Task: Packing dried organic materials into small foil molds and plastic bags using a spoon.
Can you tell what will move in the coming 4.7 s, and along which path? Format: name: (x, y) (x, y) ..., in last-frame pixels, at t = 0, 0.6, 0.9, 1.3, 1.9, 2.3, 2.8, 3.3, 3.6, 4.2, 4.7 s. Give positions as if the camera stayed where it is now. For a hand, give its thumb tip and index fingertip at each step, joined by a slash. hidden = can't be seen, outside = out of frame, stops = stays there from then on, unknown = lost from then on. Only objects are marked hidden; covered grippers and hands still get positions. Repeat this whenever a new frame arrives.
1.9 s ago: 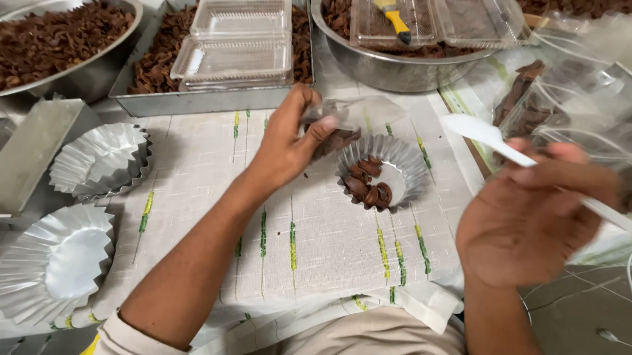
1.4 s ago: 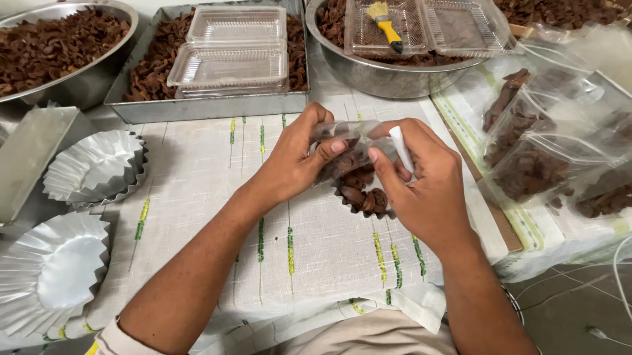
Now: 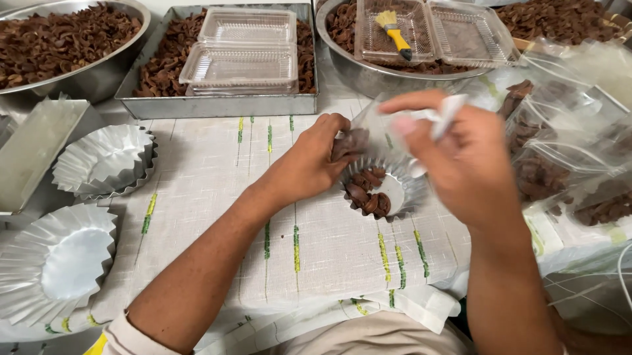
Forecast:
white plastic spoon: (439, 126) (425, 176) (422, 179) (400, 165) (399, 182) (396, 182) (386, 176) (391, 181) (393, 176) (451, 144) (396, 116)
clear plastic bag of dried pieces: (367, 133) (372, 136) (379, 139) (379, 141) (378, 138) (378, 140) (377, 139) (378, 138) (369, 129) (366, 130) (360, 129)
right hand: (407, 130)/(387, 127) (433, 168)/(430, 174) (432, 183)/(429, 178) (433, 164)/(415, 168) (407, 186)/(393, 184) (404, 187)/(391, 178) (377, 197)/(374, 172) (367, 200)/(387, 191) (379, 184)/(394, 184) (436, 151)/(448, 150) (381, 116)/(404, 125)

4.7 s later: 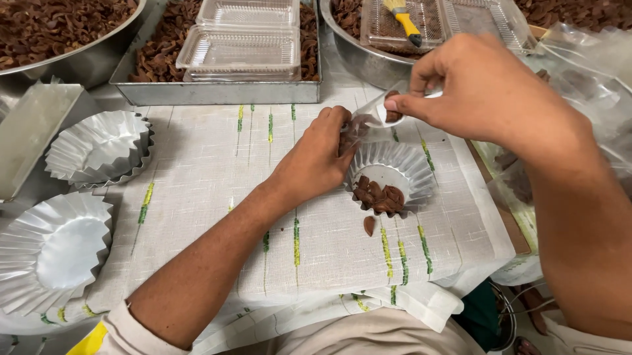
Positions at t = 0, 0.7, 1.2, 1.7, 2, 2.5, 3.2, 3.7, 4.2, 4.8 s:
white plastic spoon: (405, 106) (373, 62) (445, 226) (390, 247) (416, 199) (473, 95) (429, 161) (407, 151) (403, 176) (422, 160)
clear plastic bag of dried pieces: (365, 118) (356, 112) (364, 102) (368, 109) (363, 113) (365, 111) (366, 107) (383, 119) (383, 120) (354, 100)
left hand: (354, 145)/(348, 135) (365, 141)/(353, 130) (360, 138)/(347, 124) (358, 141)/(348, 128) (357, 145)/(351, 130) (353, 143)/(349, 131) (345, 148)/(346, 125) (356, 156)/(357, 135) (357, 151)/(357, 138) (336, 139)/(334, 119)
right hand: (389, 105)/(412, 115) (417, 73)/(402, 65) (446, 249)/(420, 211) (406, 258)/(368, 229) (493, 111)/(484, 97) (466, 134)/(473, 87) (463, 170)/(452, 180) (440, 163)/(412, 158) (422, 182)/(396, 174) (428, 162)/(408, 154)

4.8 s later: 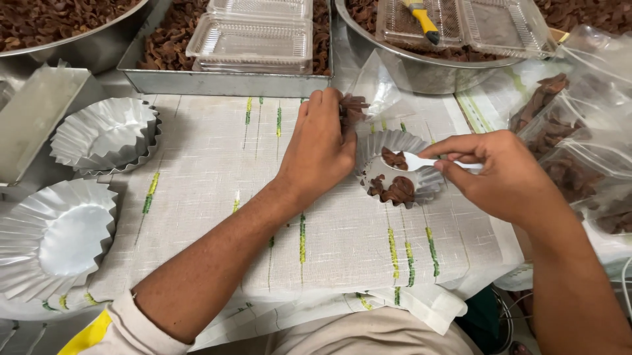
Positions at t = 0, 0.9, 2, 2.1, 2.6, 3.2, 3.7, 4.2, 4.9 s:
white plastic spoon: (433, 163) (491, 112) (393, 179) (392, 176) (448, 165) (421, 124) (497, 136) (394, 170) (424, 174)
clear plastic bag of dried pieces: (365, 99) (390, 122) (386, 119) (385, 121) (378, 116) (386, 125) (382, 124) (387, 125) (380, 119)
left hand: (345, 138)/(344, 117) (353, 154)/(363, 137) (359, 151)/(360, 137) (357, 150)/(359, 136) (353, 149)/(353, 134) (359, 155)/(360, 140) (356, 154)/(359, 137) (359, 155)/(359, 137) (354, 150)/(356, 136)
right hand: (438, 165)/(419, 156) (511, 114)/(493, 99) (412, 185)/(400, 185) (405, 180)/(392, 176) (444, 172)/(434, 162) (426, 130)/(412, 121) (511, 143)/(493, 125) (431, 177)/(400, 165) (440, 177)/(417, 171)

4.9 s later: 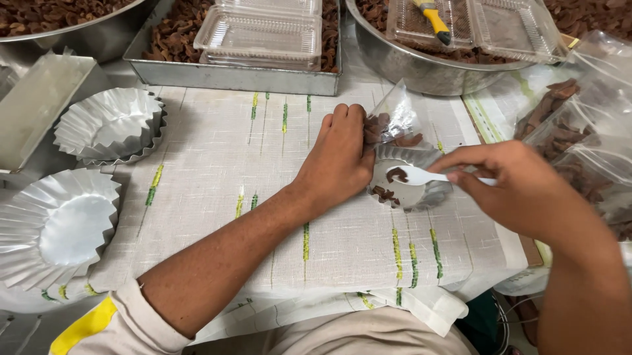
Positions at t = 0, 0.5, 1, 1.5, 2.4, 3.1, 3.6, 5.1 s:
white plastic spoon: (434, 177) (441, 116) (442, 167) (404, 160) (418, 188) (479, 126) (477, 158) (457, 110)
right hand: (451, 181)/(427, 173) (463, 120)/(442, 109) (471, 170)/(453, 162) (445, 173)/(406, 158) (451, 183)/(414, 183) (491, 127)/(478, 120) (507, 157)/(484, 148) (468, 125)/(452, 103)

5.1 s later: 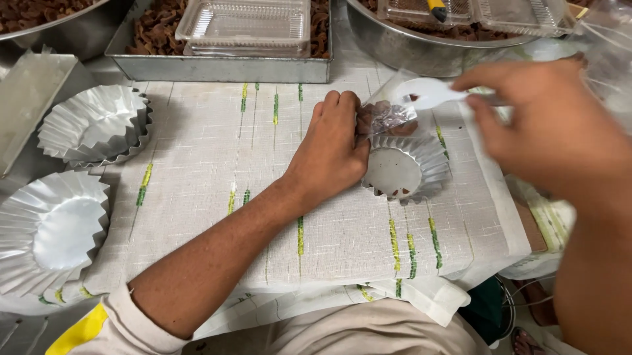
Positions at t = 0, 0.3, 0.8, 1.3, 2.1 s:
white plastic spoon: (452, 95) (477, 72) (397, 144) hidden hidden
clear plastic bag of dried pieces: (388, 108) (373, 95) (338, 68) (343, 70) (339, 63)
small fluted foil mold: (404, 168) (404, 168) (391, 158) stops
left hand: (357, 141)/(362, 126) (349, 135)/(353, 123) (336, 102)/(325, 89) (339, 105)/(330, 91) (358, 96)/(352, 59)
right hand: (465, 111)/(447, 88) (499, 87)/(486, 76) (422, 142)/(410, 147) (426, 83)/(413, 79) unknown

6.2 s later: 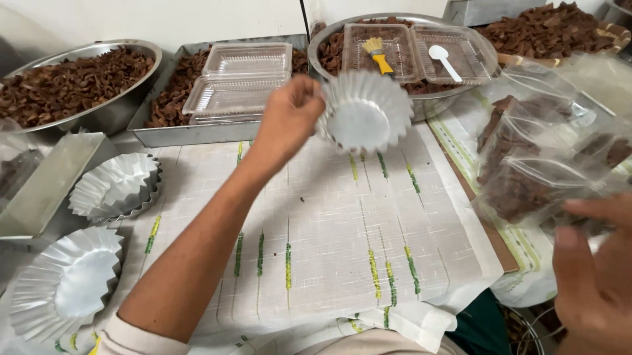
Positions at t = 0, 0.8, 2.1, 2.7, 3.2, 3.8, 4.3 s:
small fluted foil mold: (363, 112) (351, 24) outside outside outside outside outside
yellow-handled brush: (378, 57) (377, 53) outside outside outside (387, 8) (392, 7)
left hand: (318, 103)/(325, 102) (313, 16)/(321, 11) outside (363, 6)/outside (351, 8)/outside (356, 24)/outside (356, 2)/outside
right hand: (565, 226)/(568, 210) (377, 80)/(391, 61) (408, 27)/(401, 20) (420, 22)/(403, 7) (433, 27)/(423, 10) (439, 30)/(413, 21) (438, 28)/(414, 17)

